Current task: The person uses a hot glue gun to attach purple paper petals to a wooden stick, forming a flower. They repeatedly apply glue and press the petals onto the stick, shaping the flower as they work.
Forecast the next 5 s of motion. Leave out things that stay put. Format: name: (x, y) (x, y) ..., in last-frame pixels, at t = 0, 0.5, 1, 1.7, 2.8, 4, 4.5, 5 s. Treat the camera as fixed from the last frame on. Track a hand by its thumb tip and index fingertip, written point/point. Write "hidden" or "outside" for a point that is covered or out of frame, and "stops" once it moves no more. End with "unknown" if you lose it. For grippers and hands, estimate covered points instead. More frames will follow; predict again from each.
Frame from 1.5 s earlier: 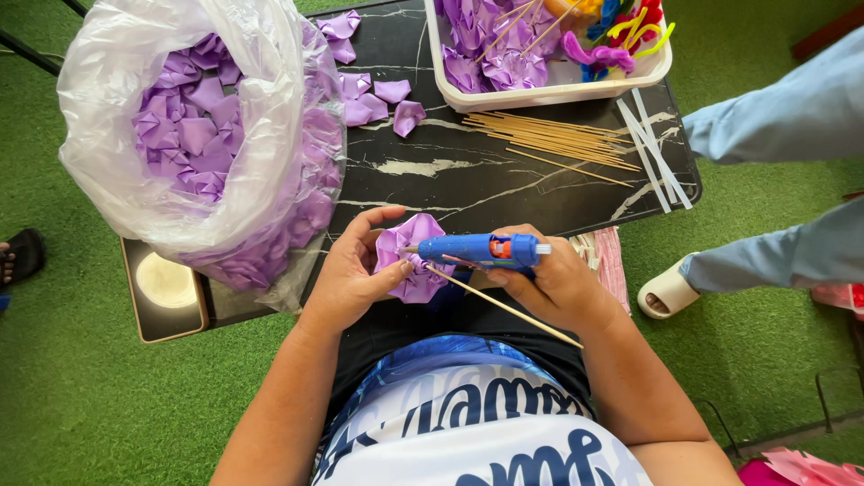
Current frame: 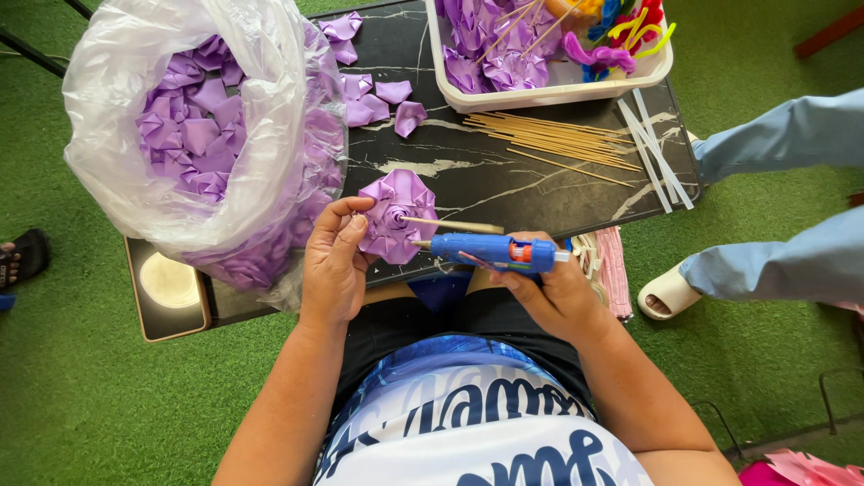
blue hot glue gun: (497, 252) (478, 254) (472, 254) (499, 238) (493, 246) (465, 187) stops
purple flower on a wooden stick: (397, 216) (398, 216) (399, 217) (394, 216) (386, 215) (413, 194) (423, 176) (421, 177)
left hand: (359, 220)/(364, 206) (362, 220)/(366, 207) (364, 222)/(367, 208) (356, 223)/(359, 208) (344, 215)/(351, 204) (391, 211)/(386, 182) (389, 190)/(391, 170) (399, 200)/(393, 190)
right hand: (505, 271)/(499, 261) (490, 274)/(490, 252) (486, 273)/(489, 251) (505, 259)/(503, 263) (501, 263)/(500, 238) (463, 224)/(469, 162) (477, 212)/(459, 205) (470, 218)/(452, 211)

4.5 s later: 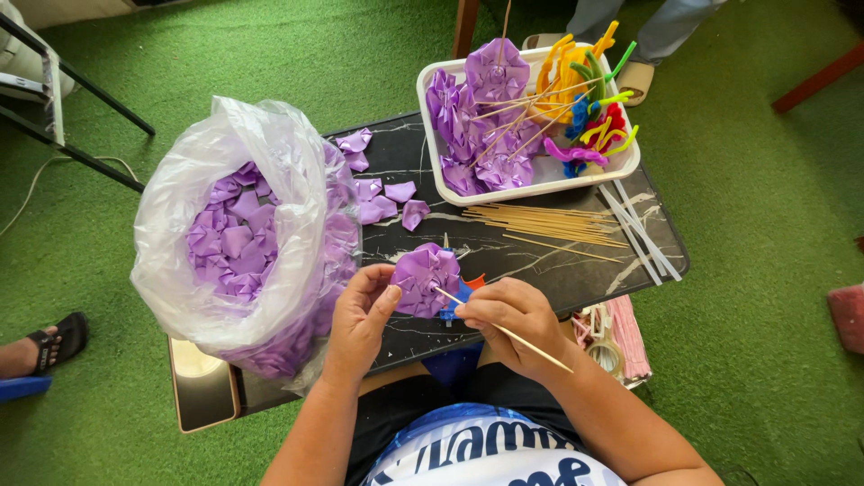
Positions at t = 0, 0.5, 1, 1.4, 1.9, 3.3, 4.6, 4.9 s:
purple flower on a wooden stick: (425, 281) (424, 281) (422, 283) (427, 274) (415, 284) (424, 292) (545, 277) (506, 288)
left hand: (397, 289)/(399, 269) (406, 296)/(401, 286) (402, 289)/(399, 293) (397, 292)/(392, 276) (384, 268)/(396, 261) (318, 250)/(339, 270) (397, 305)/(394, 304) (502, 330)/(488, 316)
right hand: (470, 320)/(455, 312) (464, 324)/(450, 317) (466, 326)/(450, 318) (467, 326)/(453, 321) (445, 345)/(434, 341) (483, 331)/(459, 328) (565, 242)/(547, 249) (548, 252)/(535, 259)

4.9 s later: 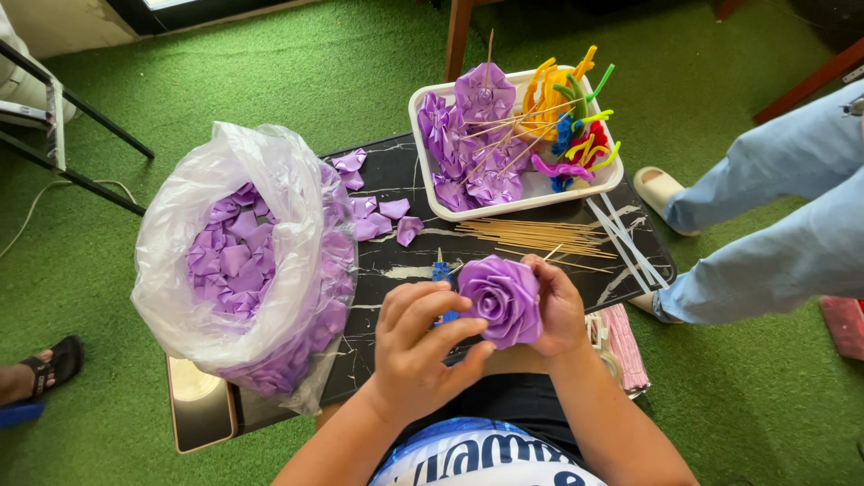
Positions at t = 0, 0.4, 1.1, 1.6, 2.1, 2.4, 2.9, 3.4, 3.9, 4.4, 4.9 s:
blue hot glue gun: (443, 277) (443, 277) (443, 277) (443, 277) (443, 277) (443, 277) (443, 277) (443, 277) (443, 277) (462, 294) (463, 319)
purple flower on a wooden stick: (499, 301) (495, 299) (624, 255) (528, 258) (530, 212) (493, 203) (487, 198) stops
purple folded petal: (409, 229) (409, 229) (409, 229) (409, 229) (409, 229) (409, 229) (409, 229) (409, 229) (409, 229) (406, 268) (427, 312)
small bunch of purple petals: (370, 212) (370, 212) (370, 212) (370, 212) (370, 212) (370, 212) (370, 212) (370, 212) (379, 205) (374, 245) (376, 278)
left hand: (492, 339)/(479, 326) (466, 333)/(461, 331) (364, 328)/(371, 330) (394, 335)/(398, 333) (401, 340)/(404, 338) (401, 341)/(404, 338) (401, 339)/(404, 336) (401, 319)/(402, 327) (405, 188)/(365, 162) (387, 261)/(387, 250) (398, 309)/(403, 286)
right hand: (538, 264)/(526, 272) (544, 262)/(534, 271) (664, 249)/(641, 222) (596, 247)/(580, 247) (563, 171)/(554, 181) (510, 161)/(506, 173) (494, 141)/(506, 159) (513, 179)/(522, 142) (496, 302)/(489, 291) (468, 324)/(468, 287) (482, 326)/(477, 294)

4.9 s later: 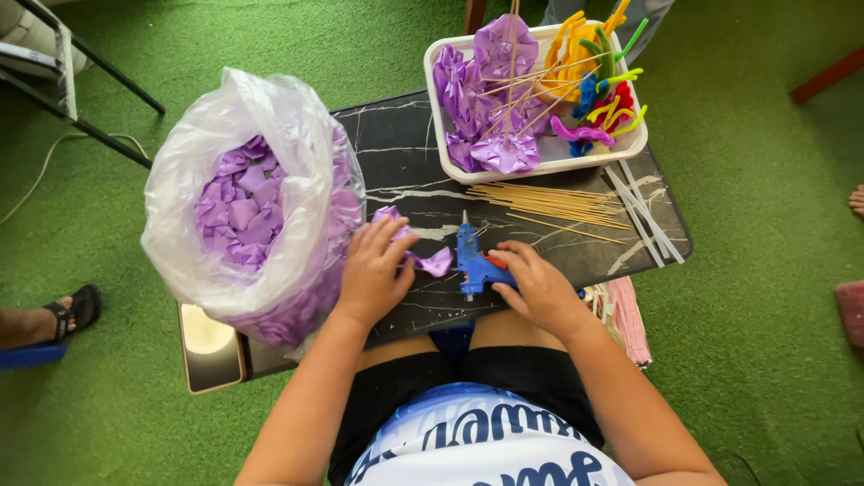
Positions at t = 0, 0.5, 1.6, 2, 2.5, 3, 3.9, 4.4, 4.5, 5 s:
blue hot glue gun: (477, 267) (500, 263) (548, 272) (524, 287) (516, 287) (515, 286) (525, 275) (481, 258) (469, 256) (465, 259)
purple folded petal: (436, 262) (436, 262) (430, 254) (430, 259) (430, 264) (430, 267) (440, 279) (431, 273) (424, 271) (411, 253)
left hand: (411, 261)/(417, 237) (407, 278)/(419, 262) (432, 268)/(426, 245) (433, 272)/(430, 240) (431, 278)/(429, 244) (433, 280)/(435, 247) (439, 294)/(443, 260) (435, 290)/(435, 255) (428, 288)/(425, 253) (414, 271)/(407, 237)
right hand: (495, 284)/(492, 251) (515, 284)/(513, 251) (543, 297)/(531, 275) (530, 303)/(519, 295) (520, 302)/(514, 302) (521, 302)/(517, 303) (531, 292)/(525, 293) (486, 271)/(483, 240) (480, 263)/(469, 238) (553, 235)/(560, 224)

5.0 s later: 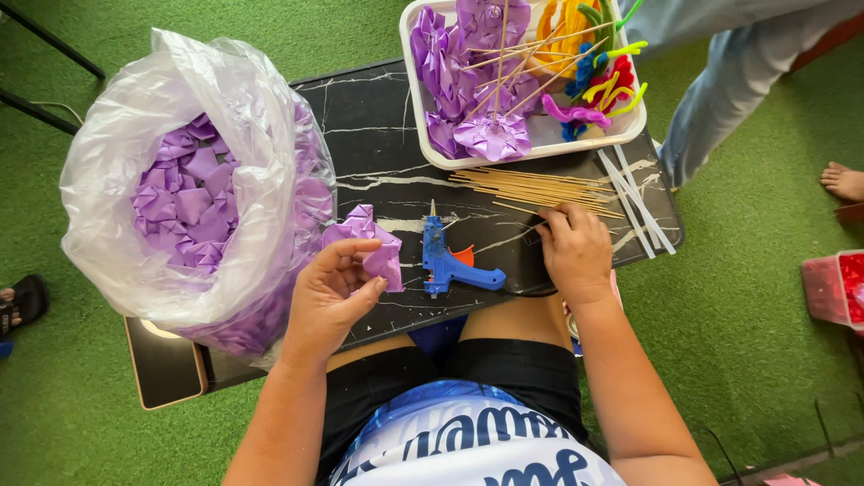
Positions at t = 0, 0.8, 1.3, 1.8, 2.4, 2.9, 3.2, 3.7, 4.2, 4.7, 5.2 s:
purple folded petal: (383, 262) (411, 276) (409, 280) (410, 280) (402, 270) (403, 270) (403, 270) (403, 276) (401, 286) (410, 276) (415, 280)
thin wooden skewer: (551, 216) (474, 298) (471, 297) (479, 300) (481, 307) (484, 309) (484, 310) (487, 299) (491, 292) (499, 285) (506, 282)
left hand: (388, 281)/(378, 242) (406, 290)/(403, 249) (408, 294)/(403, 252) (412, 309)/(405, 243) (412, 292)/(393, 234) (412, 287)/(393, 229) (413, 288)/(398, 233) (417, 288)/(409, 273) (422, 290)/(411, 282) (425, 286)/(419, 277) (431, 294)/(424, 281)
right hand: (537, 226)/(544, 214) (486, 299)/(476, 294) (479, 296)/(468, 293) (476, 299)/(465, 296) (472, 304)/(452, 298) (469, 308)/(452, 305) (469, 310)/(453, 306) (480, 307)/(466, 293) (479, 297)/(467, 294) (488, 290)/(472, 282) (490, 285)/(475, 278)

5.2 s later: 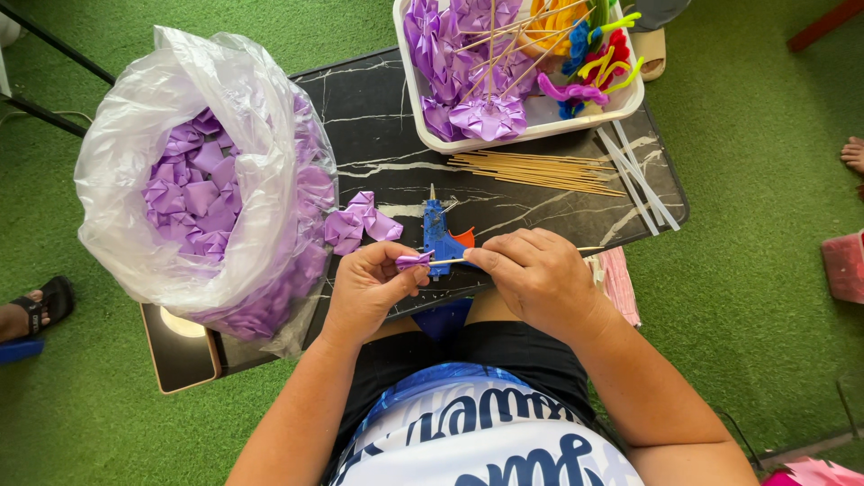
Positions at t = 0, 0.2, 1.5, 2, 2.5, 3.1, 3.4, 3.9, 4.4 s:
purple folded petal: (413, 261) (414, 257) (414, 266) (418, 276) (411, 276) (411, 278) (410, 279) (410, 280) (406, 289)
thin wooden skewer: (499, 255) (500, 256) (496, 257) (497, 261) (495, 269) (491, 287) (492, 285) (490, 285) (487, 294)
left hand: (429, 274)/(422, 261) (429, 268)/(423, 260) (420, 270)/(427, 261) (417, 288)/(429, 266) (419, 282)/(423, 274) (421, 275)/(425, 283) (426, 279)/(430, 277) (420, 277)/(425, 262) (422, 286)/(428, 284)
right hand: (485, 260)/(471, 254) (485, 258)/(471, 251) (488, 257)/(470, 254) (485, 260)/(467, 256) (486, 267)/(467, 267) (483, 278)/(473, 287) (481, 279)/(473, 287) (474, 282)/(467, 284) (475, 287)/(468, 295)

